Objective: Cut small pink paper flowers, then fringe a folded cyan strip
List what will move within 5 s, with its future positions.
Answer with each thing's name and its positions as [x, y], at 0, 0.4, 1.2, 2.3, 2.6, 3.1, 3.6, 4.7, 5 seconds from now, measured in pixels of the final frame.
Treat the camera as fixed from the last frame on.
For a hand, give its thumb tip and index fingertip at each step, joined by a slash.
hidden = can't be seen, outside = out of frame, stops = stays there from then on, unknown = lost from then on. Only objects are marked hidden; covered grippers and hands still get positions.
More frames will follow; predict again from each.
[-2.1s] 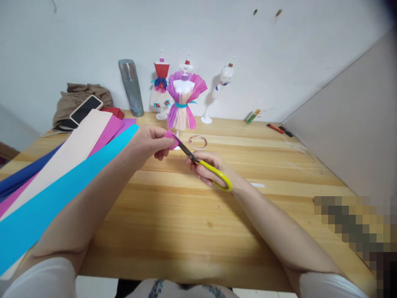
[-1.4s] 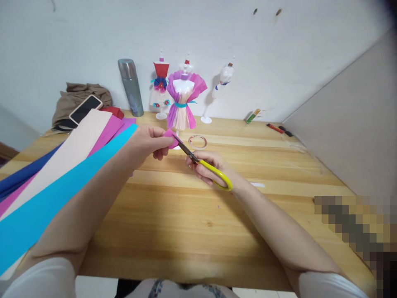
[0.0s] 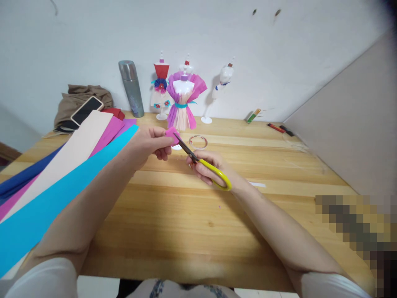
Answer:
left hand: [177, 142]/[171, 149] [176, 142]/[171, 148] [176, 142]/[171, 149] [176, 137]/[171, 147] [165, 110]/[169, 143] [177, 139]/[172, 146] [180, 142]/[175, 148] stops

